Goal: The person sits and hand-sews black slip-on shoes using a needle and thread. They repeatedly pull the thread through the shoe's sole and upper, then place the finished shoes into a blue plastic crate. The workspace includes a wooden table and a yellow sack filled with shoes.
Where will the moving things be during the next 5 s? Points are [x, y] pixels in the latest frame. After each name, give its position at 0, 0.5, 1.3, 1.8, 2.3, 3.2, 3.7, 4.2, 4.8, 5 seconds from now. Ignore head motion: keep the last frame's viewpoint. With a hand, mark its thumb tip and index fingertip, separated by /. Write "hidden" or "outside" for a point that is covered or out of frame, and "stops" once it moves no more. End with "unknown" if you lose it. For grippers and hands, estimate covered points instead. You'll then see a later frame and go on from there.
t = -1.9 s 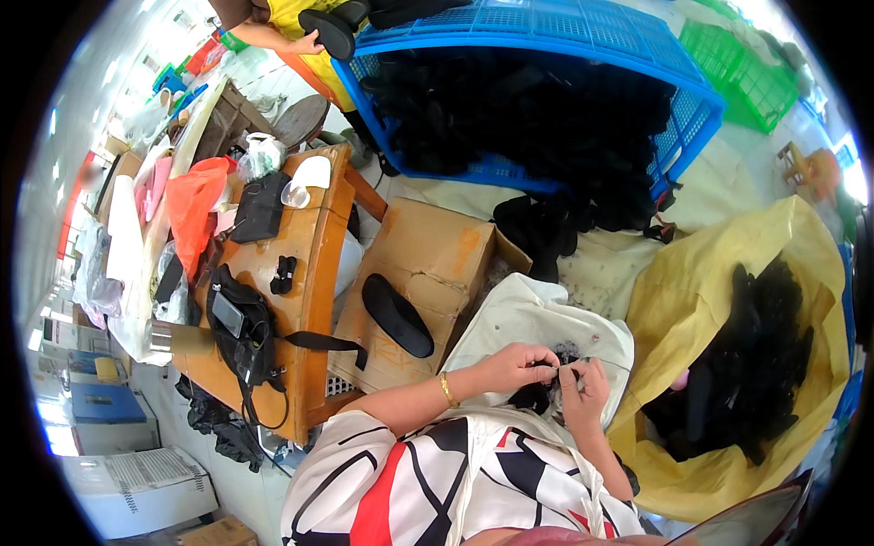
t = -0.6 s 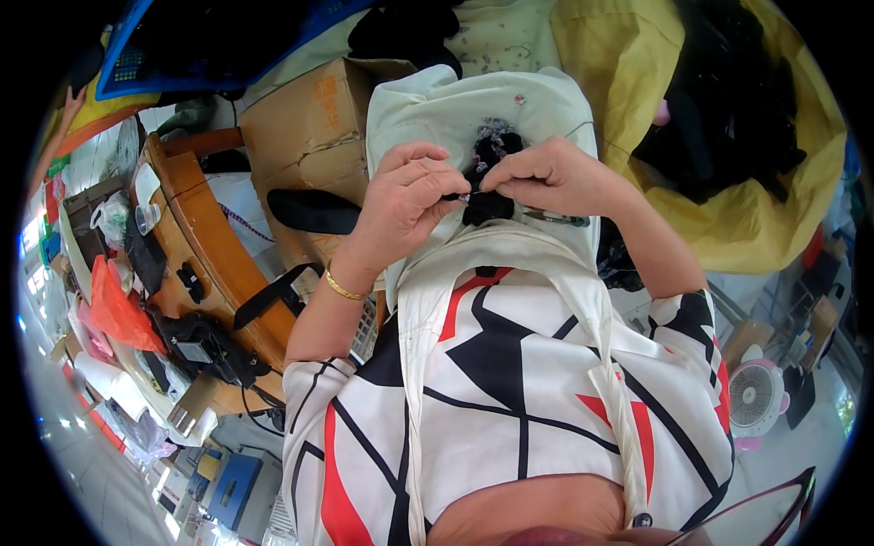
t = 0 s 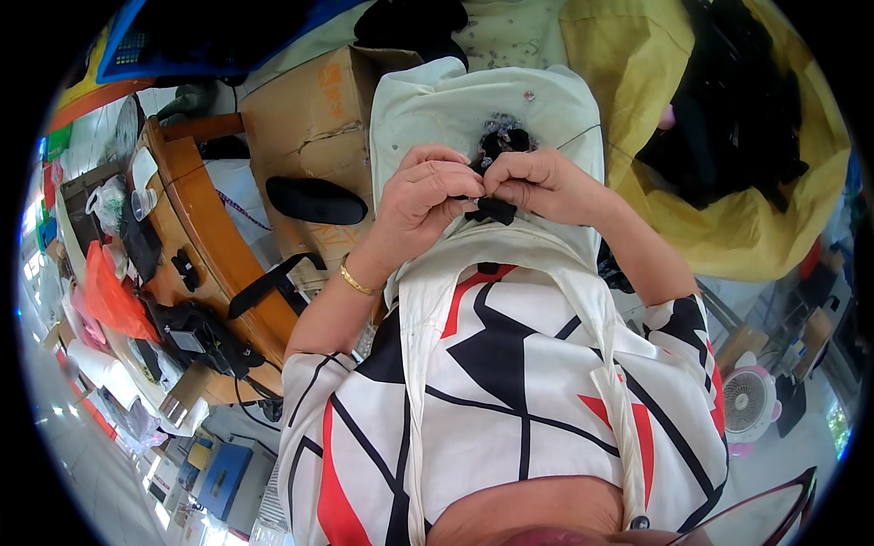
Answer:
black slip-on shoe: [315, 201] [315, 201] [315, 201] [315, 201] [315, 201] [315, 201] [318, 193] [326, 171] [420, 187] [423, 184]
black bow with a gem: [486, 206] [494, 204] [486, 180] [472, 182] [453, 151] [504, 151] [518, 148] [565, 105] [528, 114] [523, 118]
needle with black thread: [483, 190] [492, 187] [483, 190] [481, 178] [678, 130] [516, 145] [532, 143] [588, 132] [553, 136] [548, 138]
left hand: [473, 206]/[475, 190] [478, 205]/[482, 192] [486, 212]/[487, 196] [482, 188]/[483, 176] [446, 163]/[443, 149] [338, 170]/[307, 174] [320, 192]/[292, 200] [320, 207]/[314, 167] [447, 219]/[428, 201] [459, 203]/[450, 191]
right hand: [498, 195]/[490, 193] [506, 195]/[496, 193] [496, 197]/[479, 159] [492, 205]/[487, 197] [725, 123]/[726, 140] [513, 152]/[514, 144] [529, 145]/[529, 141] [594, 114]/[593, 117] [563, 120]/[562, 121] [557, 122]/[557, 123]

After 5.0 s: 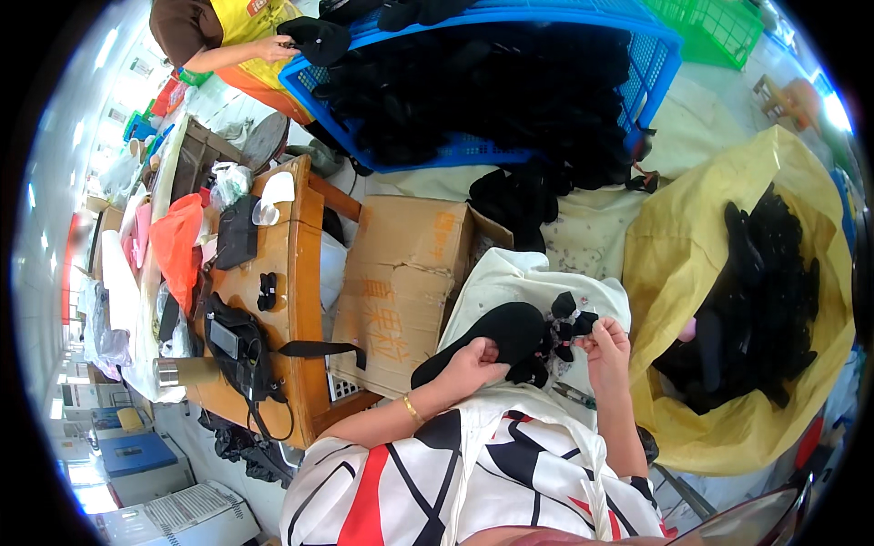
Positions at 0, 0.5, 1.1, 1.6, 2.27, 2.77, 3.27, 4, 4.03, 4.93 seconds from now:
black slip-on shoe: [485, 340] [492, 329] [499, 330] [501, 330] [502, 329] [503, 328] [503, 329] [491, 339] [490, 334] [485, 344]
black bow with a gem: [575, 315] [486, 331] [479, 331] [478, 334] [478, 334] [478, 334] [480, 337] hidden hidden hidden
needle with black thread: [587, 334] [515, 340] [541, 332] [514, 339] [512, 339] [513, 339] [513, 343] [521, 343] [521, 342] [527, 309]
left hand: [506, 363]/[502, 353] [508, 332]/[514, 333] [501, 333]/[512, 325] [498, 330]/[507, 325] [499, 333]/[504, 326] [499, 333]/[505, 326] [503, 337]/[508, 330] [506, 353]/[511, 333] [506, 346]/[512, 328] [518, 345]/[522, 341]
right hand: [597, 324]/[597, 325] [516, 351]/[516, 351] [546, 338]/[543, 333] [523, 351]/[521, 347] [522, 352]/[520, 347] [524, 352]/[520, 347] [517, 349]/[518, 350] [522, 347]/[523, 343] [522, 346]/[523, 344] [528, 310]/[533, 311]

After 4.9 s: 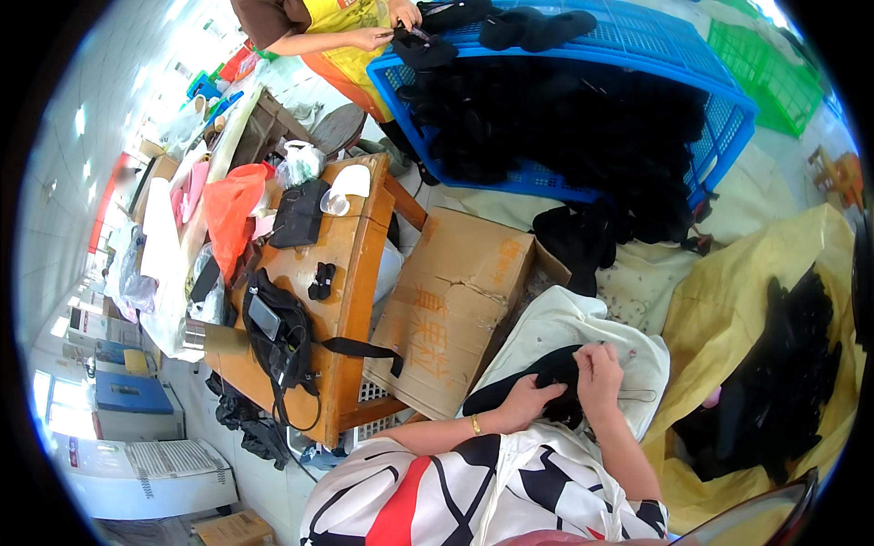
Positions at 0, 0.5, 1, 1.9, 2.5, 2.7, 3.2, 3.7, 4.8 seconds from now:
black slip-on shoe: [530, 378] [546, 379] [583, 352] [601, 379] [591, 374] stops
black bow with a gem: hidden hidden hidden [595, 409] [575, 405] [573, 408] [573, 409] [577, 409] [594, 416]
needle with black thread: [579, 352] [667, 359] [778, 454] [731, 471] [598, 411] [586, 412] [584, 412] [584, 411] [589, 426]
left hand: [562, 385]/[566, 382] [574, 392]/[574, 389] [584, 406]/[583, 390] [588, 412]/[599, 404] [573, 401]/[576, 399] [571, 403]/[576, 399] [572, 402]/[576, 400] [574, 402]/[578, 400] [586, 418]/[587, 412]
right hand: [580, 353]/[584, 355] [700, 339]/[695, 349] [790, 445]/[783, 448] [750, 468]/[745, 469] [600, 424]/[597, 419] [589, 426]/[588, 418] stops

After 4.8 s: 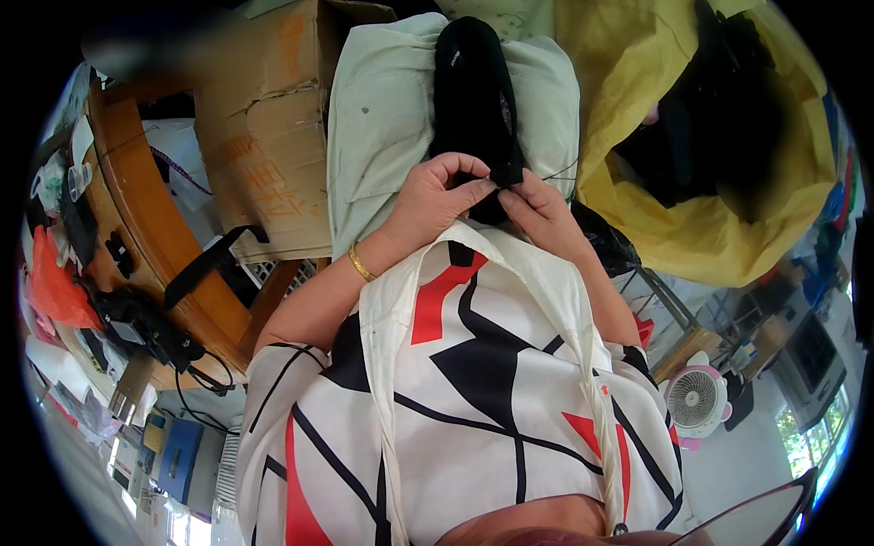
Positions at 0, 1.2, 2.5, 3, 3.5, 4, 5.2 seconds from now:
black bow with a gem: [500, 176] [469, 175] [456, 202] stops
needle with black thread: [500, 191] [482, 161] [751, 219] [481, 179] [467, 184] [462, 184] [788, 144]
left hand: [489, 184]/[488, 174] [469, 184]/[468, 175] [447, 205]/[454, 193] [444, 209]/[457, 197] [448, 208]/[457, 199] [453, 212]/[459, 199] [455, 200]/[456, 190]
right hand: [502, 196]/[493, 181] [486, 160]/[484, 152] [776, 236]/[769, 241] [500, 188]/[495, 179] [489, 194]/[479, 183] [475, 187]/[473, 177] [796, 146]/[794, 134]

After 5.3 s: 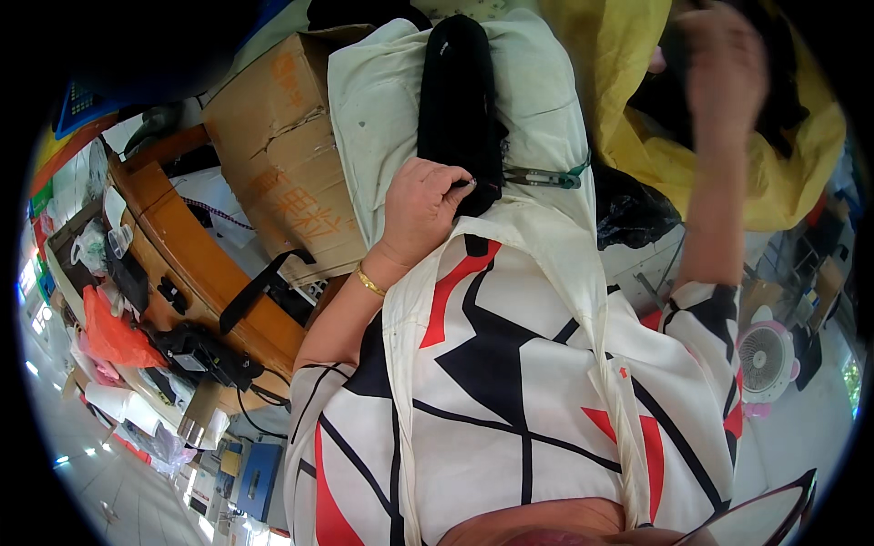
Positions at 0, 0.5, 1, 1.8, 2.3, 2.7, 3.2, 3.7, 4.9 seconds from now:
needle with black thread: [680, 19] [478, 180] [475, 181] [462, 176] [460, 172] [452, 169] [581, 40] [608, 52] [462, 146]
right hand: [705, 26]/[698, 11] [499, 186]/[488, 179] [495, 190]/[490, 182] [471, 170]/[475, 164] [467, 170]/[469, 168] [453, 157]/[456, 157] [579, 31]/[590, 52] [643, 62]/[634, 42] [480, 170]/[488, 165]

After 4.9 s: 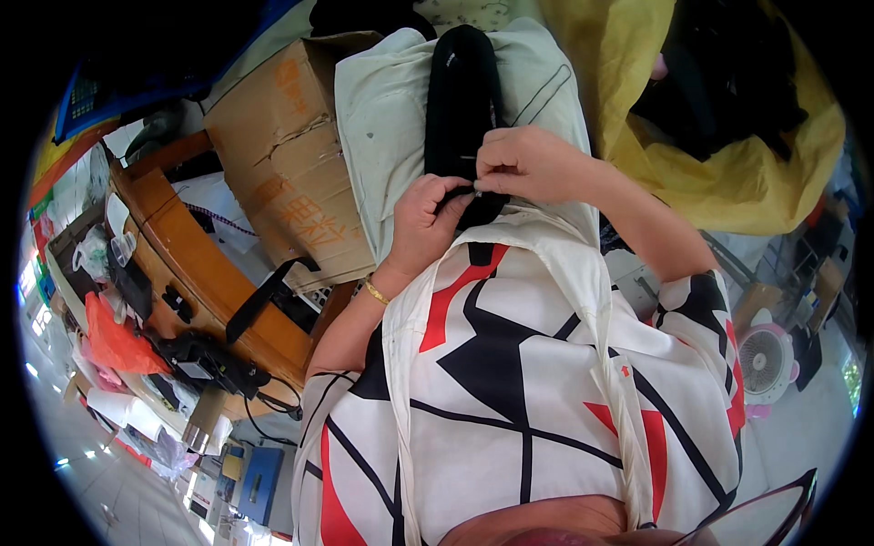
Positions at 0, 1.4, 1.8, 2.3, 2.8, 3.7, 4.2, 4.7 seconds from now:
black slip-on shoe: [464, 123] [335, 123] [414, 153] [414, 155] [417, 153] stops
black bow with a gem: [474, 190] [287, 142] [388, 114] [396, 128] [398, 124] [398, 126] [387, 116] [384, 121]
needle with black thread: [471, 157] [572, 118] [562, 91] [400, 90] [405, 96] [450, 158] [550, 139] [529, 121]
left hand: [468, 197]/[467, 186] [251, 83]/[252, 63] [347, 79]/[333, 80] [393, 141]/[372, 132] [393, 130]/[378, 132] [386, 113]/[378, 128] [371, 119]/[361, 105] [423, 107]/[374, 108]
right hand: [489, 182]/[496, 177] [583, 123]/[594, 121] [565, 95]/[569, 91] [412, 128]/[402, 112] [412, 134]/[424, 124] [486, 94]/[501, 141] [560, 143]/[559, 142] [535, 122]/[527, 116]

